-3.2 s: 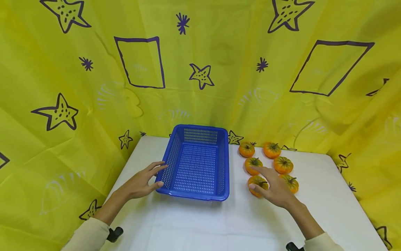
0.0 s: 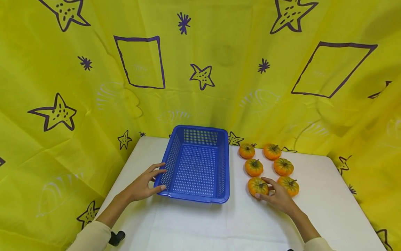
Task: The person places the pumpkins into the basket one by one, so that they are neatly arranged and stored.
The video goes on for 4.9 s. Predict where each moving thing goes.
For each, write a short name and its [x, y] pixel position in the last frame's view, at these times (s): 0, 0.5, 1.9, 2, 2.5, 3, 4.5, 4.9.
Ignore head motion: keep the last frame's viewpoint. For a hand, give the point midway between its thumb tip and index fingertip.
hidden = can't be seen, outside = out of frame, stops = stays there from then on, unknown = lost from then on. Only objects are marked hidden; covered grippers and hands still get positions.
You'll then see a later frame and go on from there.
small orange pumpkin: [258, 187] [255, 178] [222, 166] [221, 166] [215, 163] [210, 155] [193, 142] [190, 141]
right hand: [262, 187] [260, 178] [226, 166] [225, 166] [219, 162] [213, 153] [197, 139] [194, 138]

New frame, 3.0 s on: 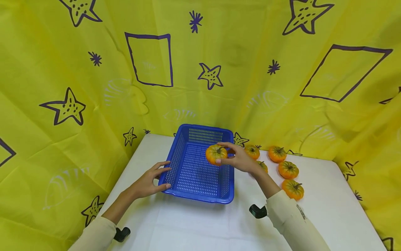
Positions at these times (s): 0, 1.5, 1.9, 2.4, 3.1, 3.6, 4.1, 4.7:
small orange pumpkin: [216, 155] [198, 141] [196, 141] [195, 142] [195, 143] [193, 145] stops
right hand: [219, 153] [202, 138] [199, 137] [199, 139] [198, 141] [198, 143] stops

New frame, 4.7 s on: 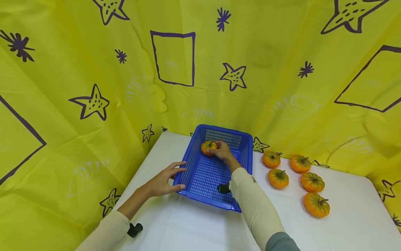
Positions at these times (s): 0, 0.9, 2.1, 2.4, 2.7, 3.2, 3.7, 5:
right hand: [215, 147] [214, 148] [222, 137] [230, 135] [240, 137] [255, 145] [264, 155] [284, 173]

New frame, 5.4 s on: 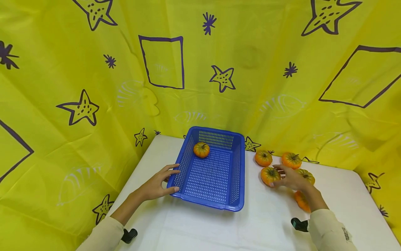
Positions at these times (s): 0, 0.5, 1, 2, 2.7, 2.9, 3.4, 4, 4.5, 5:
small orange pumpkin: [271, 176] [271, 176] [270, 175] [269, 169] [265, 162] [263, 161] [253, 157] [241, 154] [232, 153] [219, 153]
right hand: [275, 177] [275, 179] [275, 176] [275, 168] [273, 162] [270, 159] [261, 154] [248, 152] [238, 151] [225, 150]

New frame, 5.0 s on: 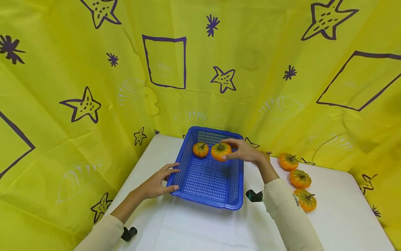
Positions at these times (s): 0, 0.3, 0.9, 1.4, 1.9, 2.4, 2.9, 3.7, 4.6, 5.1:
small orange pumpkin: [221, 151] [215, 152] [207, 153] [203, 154] [200, 158] [199, 161] stops
right hand: [225, 150] [219, 150] [211, 151] [206, 153] [204, 156] [204, 159] [203, 159] stops

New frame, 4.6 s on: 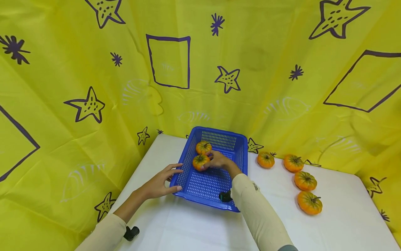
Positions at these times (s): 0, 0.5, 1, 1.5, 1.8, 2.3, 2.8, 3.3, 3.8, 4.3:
right hand: [207, 162] [206, 163] [206, 163] [205, 163] [205, 163] [205, 164] [207, 161] [211, 152] [225, 148] [246, 146]

